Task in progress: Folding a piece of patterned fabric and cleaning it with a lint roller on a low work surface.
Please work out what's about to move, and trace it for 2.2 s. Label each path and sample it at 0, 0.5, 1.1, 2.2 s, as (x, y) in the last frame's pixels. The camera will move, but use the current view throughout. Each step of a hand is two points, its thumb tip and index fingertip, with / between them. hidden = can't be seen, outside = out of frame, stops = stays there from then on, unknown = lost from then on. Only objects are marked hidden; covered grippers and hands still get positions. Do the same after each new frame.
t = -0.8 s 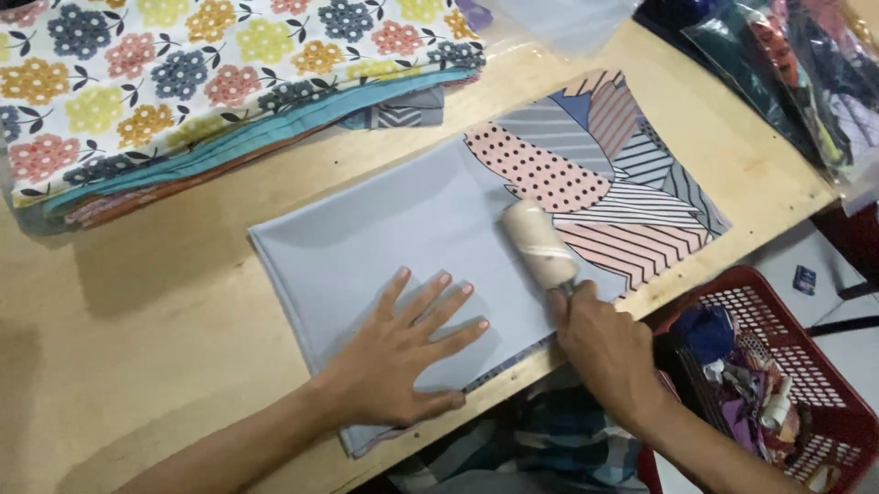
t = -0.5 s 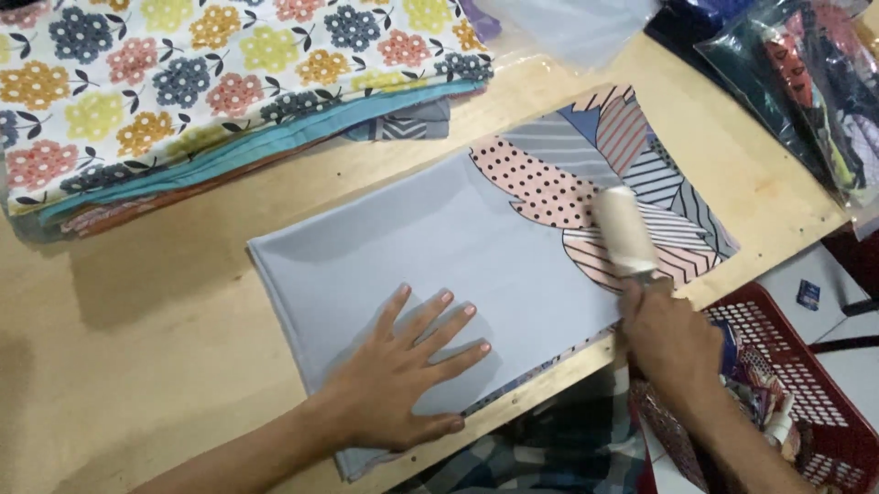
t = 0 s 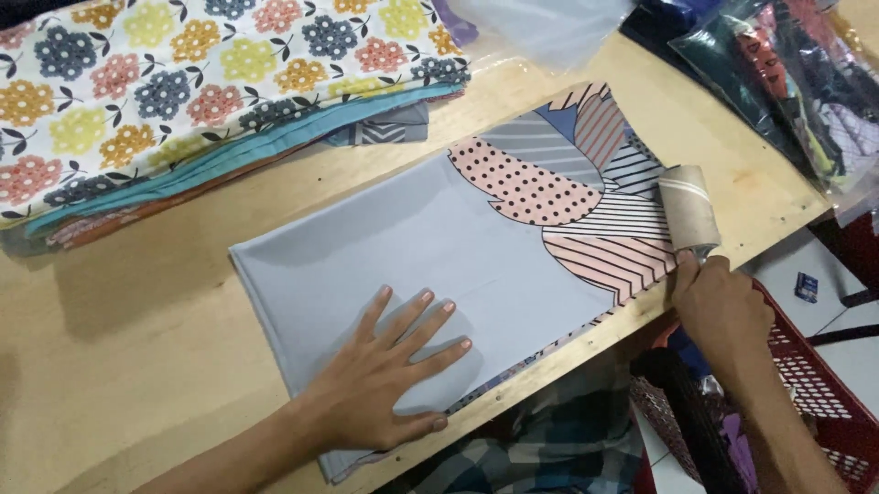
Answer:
lint roller: (688, 213) (689, 227) (511, 329) (726, 219)
left hand: (448, 418)/(470, 345) (430, 420)/(466, 357) (418, 379)/(432, 299) (427, 374)/(438, 294)
right hand: (683, 258)/(711, 288) (691, 279)/(707, 305) (544, 374)/(565, 374) (722, 262)/(739, 289)

